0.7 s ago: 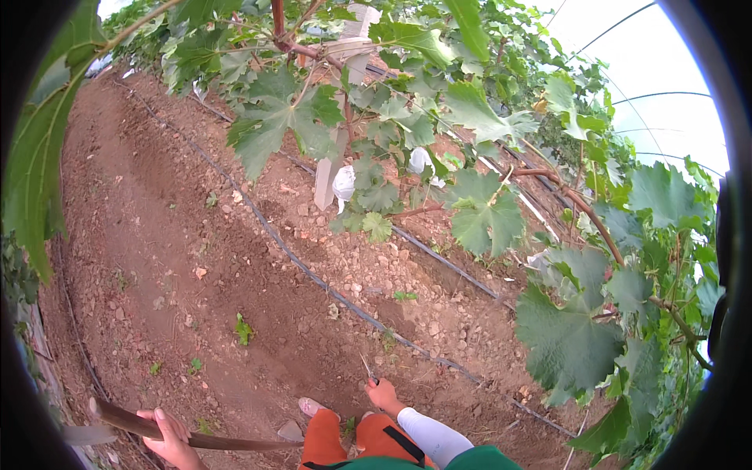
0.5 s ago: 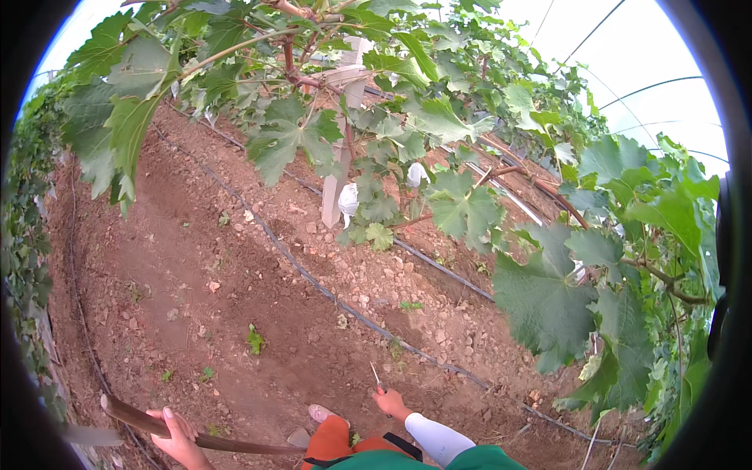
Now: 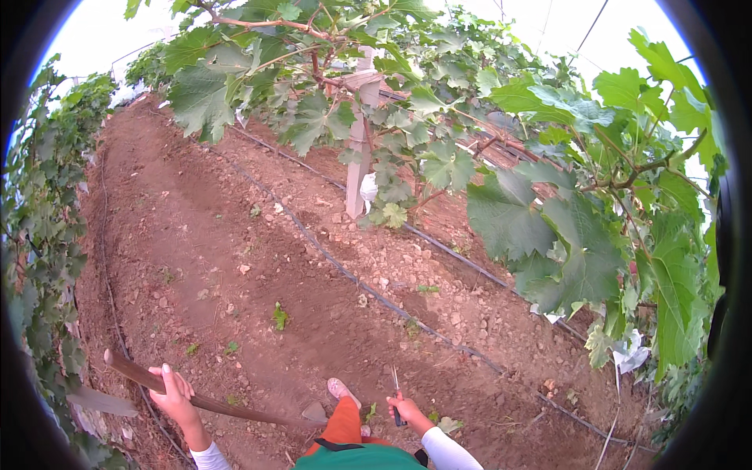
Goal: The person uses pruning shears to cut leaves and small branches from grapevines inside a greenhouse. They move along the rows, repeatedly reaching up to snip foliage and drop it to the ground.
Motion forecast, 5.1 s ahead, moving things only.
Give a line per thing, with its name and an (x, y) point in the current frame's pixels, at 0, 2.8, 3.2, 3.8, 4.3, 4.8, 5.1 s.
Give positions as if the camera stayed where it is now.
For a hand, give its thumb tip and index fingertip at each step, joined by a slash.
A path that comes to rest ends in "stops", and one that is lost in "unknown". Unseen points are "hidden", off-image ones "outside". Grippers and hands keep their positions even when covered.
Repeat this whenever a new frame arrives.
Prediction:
wooden-handled hoe: (206, 403) (243, 356) (253, 354) (291, 349) (299, 346) (314, 347) (341, 339)
pruning shears: (398, 396) hidden outside hidden outside (608, 412) (607, 386)
left hand: (162, 366)/(168, 380) (202, 300)/(203, 310) (213, 290)/(214, 303) (272, 283)/(267, 294) (285, 286)/(280, 298) (308, 287)/(303, 299) (345, 282)/(335, 292)

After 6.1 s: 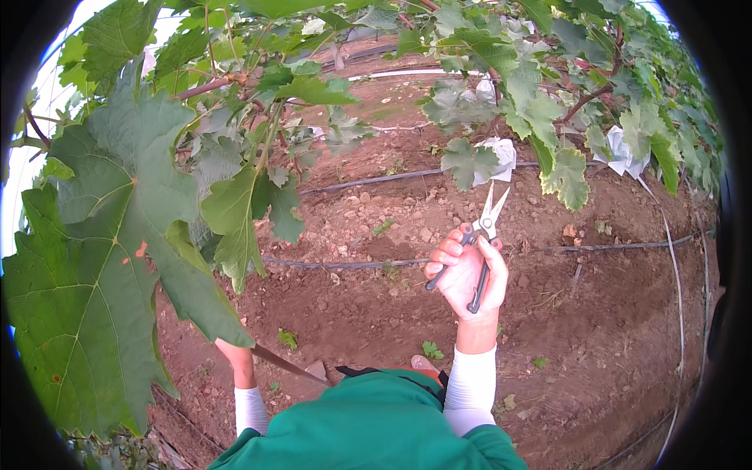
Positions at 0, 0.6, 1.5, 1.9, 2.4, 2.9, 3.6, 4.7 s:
wooden-handled hoe: (270, 357) (266, 369) (203, 431) (185, 441) (165, 401) (152, 373) (156, 368) (151, 377)
pruning shears: (482, 231) (428, 263) (324, 326) (289, 330) (239, 310) (179, 271) (126, 223) (135, 227)
left hand: (227, 314)/(229, 325) (215, 337)/(217, 349) (161, 419)/(173, 430) (154, 437)/(165, 444) (143, 392)/(146, 397) (131, 364)/(136, 369) (134, 362)/(138, 366) (130, 374)/(134, 378)
right hand: (486, 242)/(471, 234) (430, 268)/(413, 266) (324, 330)/(314, 334) (290, 332)/(283, 339) (240, 313)/(238, 319) (180, 275)/(178, 281) (125, 225)/(125, 235) (126, 208)/(126, 215)

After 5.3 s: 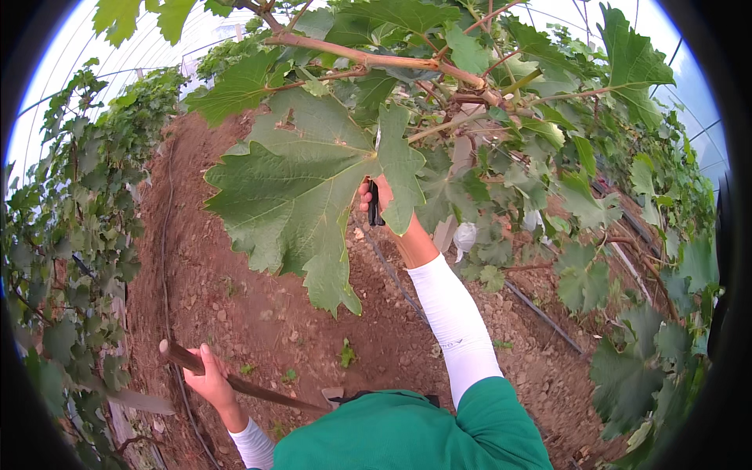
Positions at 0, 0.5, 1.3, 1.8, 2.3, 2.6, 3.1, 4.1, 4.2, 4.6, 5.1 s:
wooden-handled hoe: (244, 387) (246, 380) (241, 398) (238, 393) (238, 397) (238, 397) (236, 391) (244, 380) (244, 379) (241, 373) (247, 367)
pruning shears: (375, 190) (432, 209) (492, 157) (503, 158) (501, 143) (508, 150) (487, 165) (459, 151) (456, 151) (452, 158) (473, 232)
left hand: (201, 347)/(203, 356) (204, 334)/(206, 345) (204, 364)/(206, 371) (205, 357)/(205, 364) (203, 361)/(204, 369) (203, 361)/(204, 370) (200, 354)/(202, 362) (203, 337)/(205, 346) (203, 335)/(205, 344) (202, 330)/(205, 340) (208, 321)/(211, 329)
right hand: (370, 162)/(365, 180) (422, 215)/(406, 230) (474, 161)/(476, 176) (486, 160)/(500, 172) (484, 149)/(494, 173) (491, 151)/(496, 175) (470, 169)/(473, 187) (442, 149)/(442, 169) (440, 149)/(433, 169) (435, 153)/(432, 175) (462, 229)/(450, 240)

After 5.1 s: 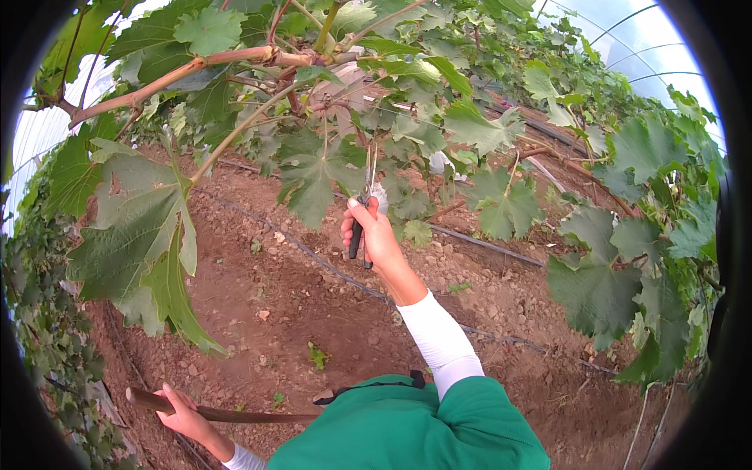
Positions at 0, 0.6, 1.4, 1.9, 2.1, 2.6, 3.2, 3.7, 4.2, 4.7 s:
wooden-handled hoe: (217, 415) (225, 393) (229, 394) (233, 398) (232, 400) (235, 405) (242, 411) (255, 431) (256, 435) outside
pruning shears: (367, 200) (459, 231) (452, 255) (437, 257) (431, 258) (413, 258) (384, 192) (338, 106) (339, 243) (312, 342)
small light-green grape leaf: hidden hidden hidden hidden hidden hidden hidden (315, 114) (323, 266) hidden
left hand: (164, 386)/(170, 393) (172, 355)/(177, 361) (175, 355)/(180, 362) (179, 362)/(183, 371) (180, 366)/(185, 375) (181, 374)/(186, 383) (185, 387)/(191, 396) (197, 417)/(206, 427) (220, 406)/(228, 416) (250, 464)/outside
right hand: (353, 201)/(347, 217) (451, 227)/(439, 236) (451, 245)/(440, 253) (431, 251)/(422, 261) (426, 253)/(417, 263) (410, 252)/(403, 262) (372, 197)/(369, 199) (318, 113)/(320, 117) (330, 253)/(329, 251) (312, 353)/(313, 352)

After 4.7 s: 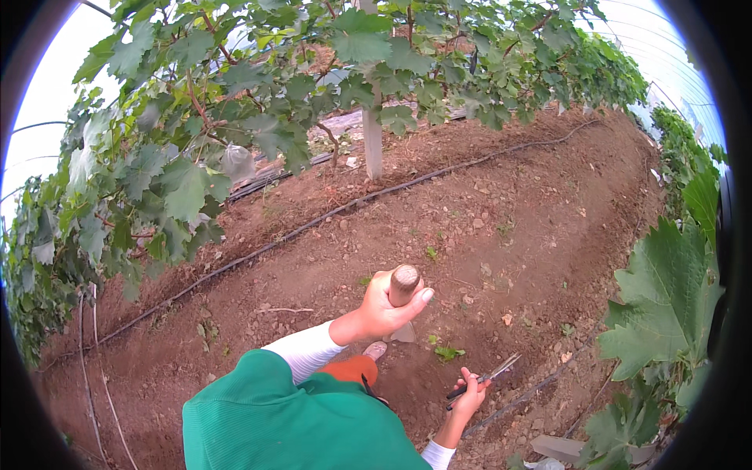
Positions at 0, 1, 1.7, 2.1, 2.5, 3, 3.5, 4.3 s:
wooden-handled hoe: (401, 308) (374, 223) (397, 162) (433, 106) (447, 105) (436, 95) (460, 103) (459, 107)
pruning shears: (483, 380) (471, 319) (470, 259) (507, 228) (488, 202) (491, 115) (489, 15) (465, 12)
left hand: (426, 294)/(414, 298) (389, 203)/(380, 208) (398, 141)/(391, 148) (431, 91)/(429, 100) (424, 88)/(424, 94) (413, 79)/(414, 86) (438, 88)/(438, 95) (434, 91)/(439, 101)
right hand: (474, 375)/(474, 375) (461, 318)/(459, 317) (462, 263)/(458, 264) (501, 230)/(498, 232) (483, 203)/(480, 206) (486, 117)/(485, 117) (485, 14)/(481, 18) (461, 11)/(459, 20)

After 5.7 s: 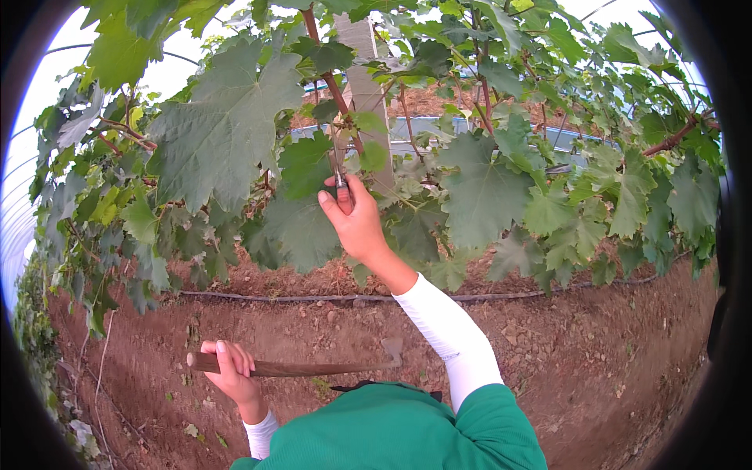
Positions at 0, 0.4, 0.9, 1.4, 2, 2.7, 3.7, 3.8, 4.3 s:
wooden-handled hoe: (288, 370) (293, 367) (300, 363) (305, 370) (305, 368) (300, 369) (283, 381) (278, 382) (270, 386)
pruning shears: (341, 179) (362, 199) (352, 181) (351, 175) (364, 207) (353, 283) (373, 224) (374, 226) (386, 222)
right hand: (321, 198)/(330, 187) (354, 206)/(336, 213) (348, 178)/(326, 196) (349, 163)/(336, 181) (353, 215)/(340, 228) (343, 284)/(340, 301) (359, 227)/(365, 246) (362, 231)/(367, 250) (377, 229)/(389, 242)

